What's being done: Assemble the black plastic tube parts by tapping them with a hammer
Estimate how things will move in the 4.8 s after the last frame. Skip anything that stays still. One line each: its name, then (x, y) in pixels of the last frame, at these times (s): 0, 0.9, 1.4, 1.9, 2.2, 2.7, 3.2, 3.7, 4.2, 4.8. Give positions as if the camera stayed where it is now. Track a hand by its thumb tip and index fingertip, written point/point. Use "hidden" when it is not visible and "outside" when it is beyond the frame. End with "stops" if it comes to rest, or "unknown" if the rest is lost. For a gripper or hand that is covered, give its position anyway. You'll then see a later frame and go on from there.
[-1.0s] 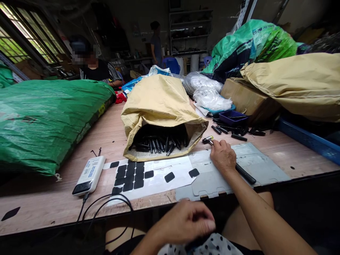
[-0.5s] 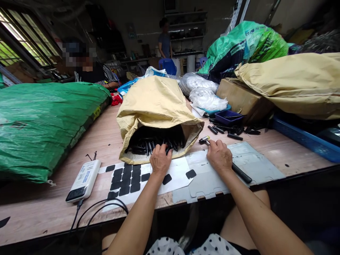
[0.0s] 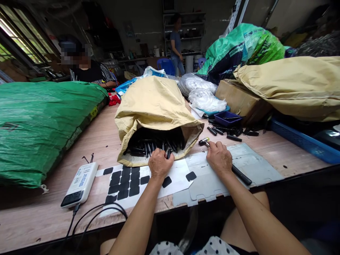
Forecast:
small hammer with black handle: (225, 161) (225, 161) (225, 161) (225, 161) (225, 161) (225, 161) (225, 161) (225, 161) (225, 161) (219, 176)
black plastic tube: (168, 154) (185, 169) (188, 170) (184, 169) (184, 164) (187, 171) stops
left hand: (170, 154)/(167, 160) (187, 172)/(183, 170) (190, 173)/(187, 171) (186, 171)/(183, 170) (186, 166)/(184, 164) (190, 175)/(188, 171) (189, 175)/(187, 171) (188, 174)/(187, 170) stops
right hand: (210, 148)/(210, 143) (210, 148)/(210, 143) (210, 148)/(210, 143) (210, 148)/(210, 144) (210, 148)/(210, 143) (210, 148)/(210, 143) (210, 148)/(210, 143) (210, 148)/(210, 143) (210, 148)/(210, 144) (208, 165)/(203, 158)

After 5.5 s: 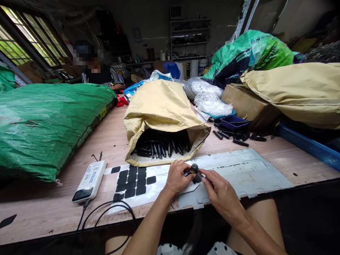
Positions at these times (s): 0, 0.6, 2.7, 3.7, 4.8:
small hammer with black handle: (215, 186) (232, 165) stops
right hand: (206, 177)/(199, 170) (218, 152)/(216, 147) stops

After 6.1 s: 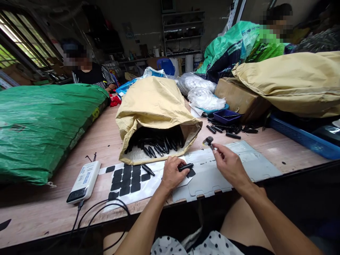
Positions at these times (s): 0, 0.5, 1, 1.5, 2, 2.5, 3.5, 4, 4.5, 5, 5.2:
small hammer with black handle: (226, 160) (213, 179) (216, 173) (226, 160) stops
black plastic tube: (148, 169) (148, 169) (148, 169) (148, 169) (148, 169) (148, 169) (148, 169) (146, 169) (162, 168) (183, 164) (183, 165)
left hand: (187, 170)/(186, 167) (187, 169)/(186, 167) (185, 171)/(185, 167) (185, 168)/(185, 165) (185, 165)/(187, 163) (187, 167)/(190, 165) (194, 219)/(191, 216) (150, 163)/(146, 173) (164, 170)/(161, 172) (185, 167)/(184, 164) (185, 168)/(184, 165)
right hand: (214, 150)/(210, 144) (203, 171)/(197, 162) (206, 164)/(200, 156) (212, 148)/(210, 142) stops

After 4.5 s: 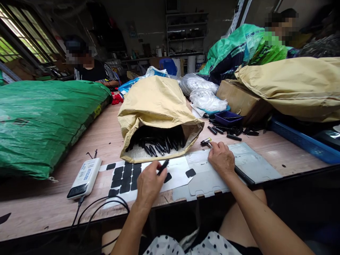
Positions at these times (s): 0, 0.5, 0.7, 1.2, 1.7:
small hammer with black handle: (227, 161) (227, 161) (227, 162) (213, 175) (206, 179)
black plastic tube: (163, 167) (184, 164) stops
left hand: (165, 169)/(162, 170) (186, 166)/(185, 163) (186, 167)/(185, 165) stops
right hand: (213, 149)/(212, 144) (211, 148)/(211, 144) (214, 148)/(212, 143) (203, 166)/(197, 159) (197, 169)/(190, 163)

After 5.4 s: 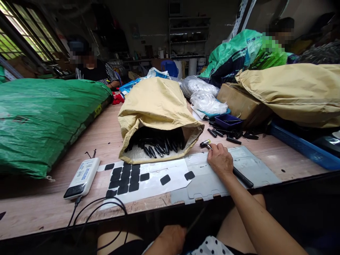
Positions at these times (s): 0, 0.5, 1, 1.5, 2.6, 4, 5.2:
small hammer with black handle: (226, 164) (226, 163) (226, 163) (226, 163) (205, 179) (226, 161) (226, 161)
black plastic tube: hidden (146, 148) (168, 156) (186, 164) (183, 165) (186, 163) hidden
left hand: (188, 249)/(194, 239) (149, 148)/(147, 152) (169, 159)/(167, 157) (186, 168)/(186, 164) (185, 168)/(184, 165) (183, 160)/(184, 167) (188, 245)/(187, 231)
right hand: (212, 150)/(211, 146) (211, 150)/(211, 146) (211, 150)/(211, 146) (212, 150)/(211, 146) (196, 169)/(190, 161) (211, 148)/(212, 145) (211, 148)/(212, 146)

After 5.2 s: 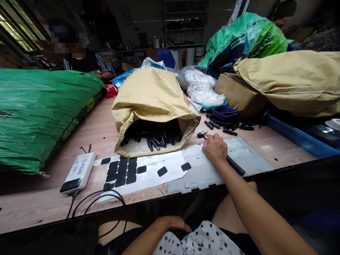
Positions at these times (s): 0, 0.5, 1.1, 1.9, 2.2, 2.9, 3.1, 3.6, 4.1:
small hammer with black handle: (221, 152) (220, 152) (221, 152) (220, 152) (222, 153) (202, 167) (203, 167) (223, 158) (221, 156)
left hand: (184, 230)/(184, 217) (183, 240)/(195, 233) (160, 148)/(162, 151) (184, 159)/(183, 155) (182, 159)/(182, 156) (183, 158)/(183, 157) (183, 159)/(183, 157) (182, 157)/(182, 155) (181, 152)/(182, 157)
right hand: (207, 140)/(208, 138) (207, 140)/(208, 138) (207, 140)/(208, 138) (207, 139)/(207, 138) (211, 142)/(208, 137) (193, 159)/(187, 153) (194, 158)/(188, 152) (208, 145)/(206, 140) (207, 144)/(206, 139)

